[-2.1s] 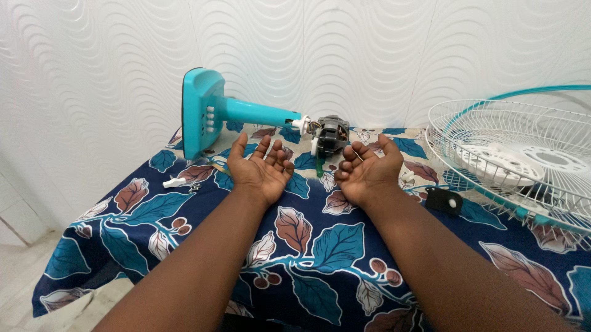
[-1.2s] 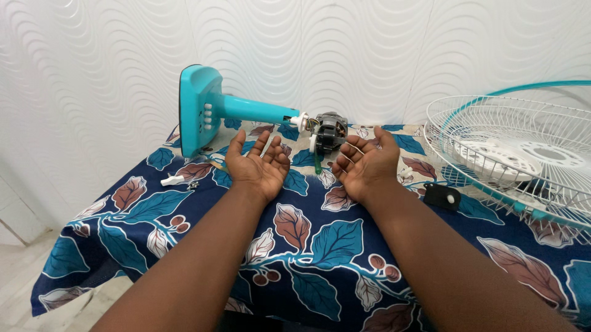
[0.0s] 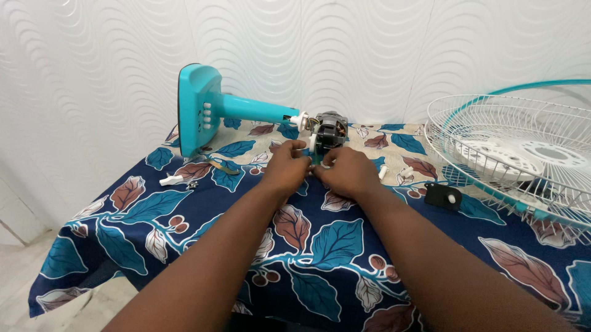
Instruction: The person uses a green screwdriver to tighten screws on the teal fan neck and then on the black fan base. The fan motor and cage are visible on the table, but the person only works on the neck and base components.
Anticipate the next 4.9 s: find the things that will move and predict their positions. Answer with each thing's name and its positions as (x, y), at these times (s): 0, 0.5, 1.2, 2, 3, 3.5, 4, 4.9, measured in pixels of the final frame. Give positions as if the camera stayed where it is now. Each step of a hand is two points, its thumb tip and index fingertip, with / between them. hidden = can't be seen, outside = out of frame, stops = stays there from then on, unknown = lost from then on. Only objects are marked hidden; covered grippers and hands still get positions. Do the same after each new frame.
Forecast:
green screwdriver: (317, 161) (317, 166) (353, 154) (347, 155) (355, 160) (346, 177) (352, 162) (350, 165)
left hand: (309, 160)/(304, 145) (308, 159)/(304, 146) (307, 146)/(307, 133) (314, 154)/(313, 147) (326, 157)/(317, 139) (324, 159)/(308, 133) (326, 162)/(304, 135) (313, 149)/(312, 134)
right hand: (315, 171)/(328, 165) (322, 170)/(331, 165) (343, 139)/(344, 137) (330, 145)/(339, 146) (336, 143)/(338, 144) (326, 164)/(320, 147) (337, 140)/(336, 142) (326, 150)/(332, 156)

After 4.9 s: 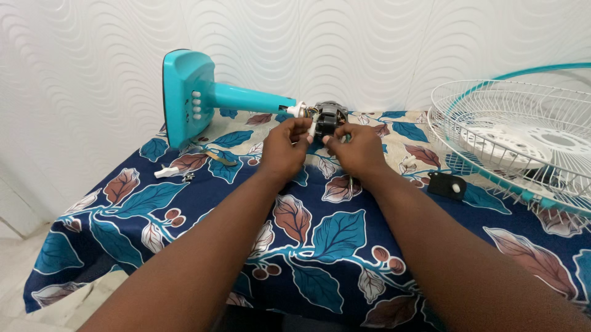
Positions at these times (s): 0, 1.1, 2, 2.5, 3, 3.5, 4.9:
green screwdriver: (349, 154) (348, 154) (350, 151) (352, 146) (367, 142) (365, 139) (361, 134)
teal fan stand (base and neck): (210, 95) (210, 95) (210, 95) (207, 95) (193, 55) (199, 62) (203, 103)
left hand: (311, 138)/(310, 123) (254, 145)/(250, 136) (260, 92)/(257, 103) (266, 92)/(273, 107) (277, 65)/(267, 71) (255, 47)/(259, 62) (259, 105)/(255, 106)
right hand: (324, 140)/(331, 145) (324, 137)/(329, 144) (327, 138)/(332, 140) (326, 131)/(331, 125) (347, 112)/(350, 100) (342, 118)/(346, 132) (338, 132)/(358, 135)

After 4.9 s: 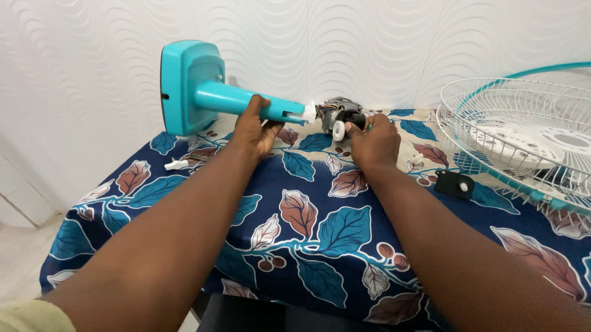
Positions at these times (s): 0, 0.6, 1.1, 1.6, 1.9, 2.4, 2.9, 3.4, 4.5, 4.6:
green screwdriver: (368, 128) (377, 119) (340, 109) (326, 105) (323, 107) (328, 111) (331, 111) (327, 110) (327, 116) (326, 115)
left hand: (267, 97)/(263, 98) (278, 111)/(274, 110) (280, 114)/(281, 111) (283, 117)/(288, 112) (284, 119)/(287, 112) (283, 115)/(287, 112) (282, 111)/(287, 115) (283, 107)/(283, 110) (285, 110)/(288, 116) (285, 110)/(289, 117)
right hand: (346, 126)/(366, 129) (367, 113)/(361, 124) (336, 96)/(333, 109) (316, 98)/(320, 107) (312, 106)/(319, 107) (322, 108)/(332, 106) (320, 103)/(334, 108) (320, 103)/(336, 109) (322, 117)/(329, 111) (320, 118)/(328, 112)

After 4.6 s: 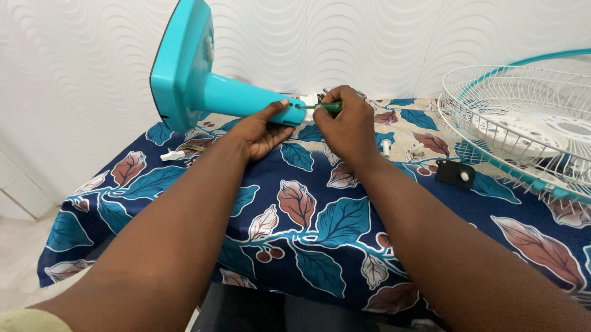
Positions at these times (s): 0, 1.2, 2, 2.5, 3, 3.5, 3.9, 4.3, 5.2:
right hand: (320, 110)/(328, 104) (312, 102)/(324, 103) (315, 100)/(330, 107) (311, 103)/(319, 104) (311, 97)/(317, 101) (315, 93)/(328, 103) (321, 90)/(330, 102) (320, 91)/(334, 103) (317, 101)/(327, 103)

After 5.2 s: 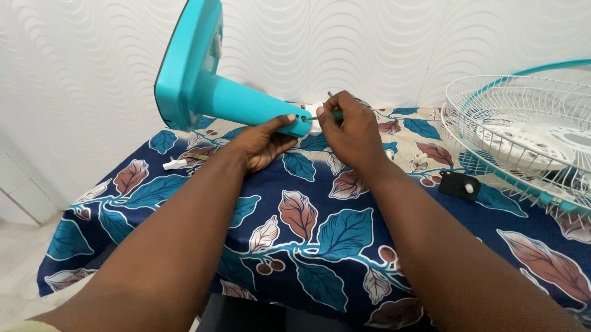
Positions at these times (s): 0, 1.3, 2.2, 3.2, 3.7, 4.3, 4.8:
green screwdriver: (330, 116) (329, 116) (326, 106) (328, 100) stops
right hand: (321, 112)/(330, 113) (319, 114)/(325, 113) (315, 109)/(327, 98) (326, 99)/(331, 73) (326, 97)/(331, 74) (327, 100)/(330, 76) (324, 96)/(330, 74)

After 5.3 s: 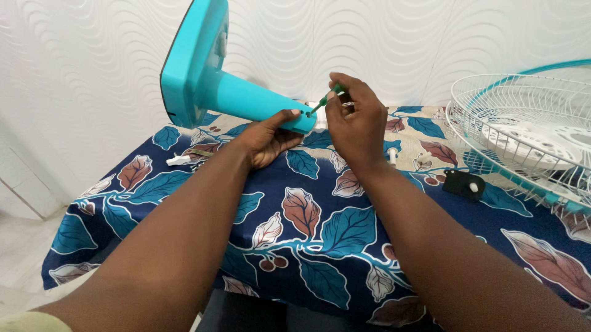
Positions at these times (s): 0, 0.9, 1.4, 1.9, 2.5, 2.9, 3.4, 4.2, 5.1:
green screwdriver: (328, 98) (329, 94) (330, 97) (328, 96) (332, 100) (333, 99) (334, 100) (331, 105) (331, 120)
right hand: (328, 94)/(333, 74) (328, 94)/(338, 71) (330, 93)/(337, 66) (322, 95)/(332, 69) (333, 96)/(333, 68) (331, 100)/(342, 71) (325, 96)/(328, 94) (316, 102)/(324, 111) (317, 121)/(309, 116)

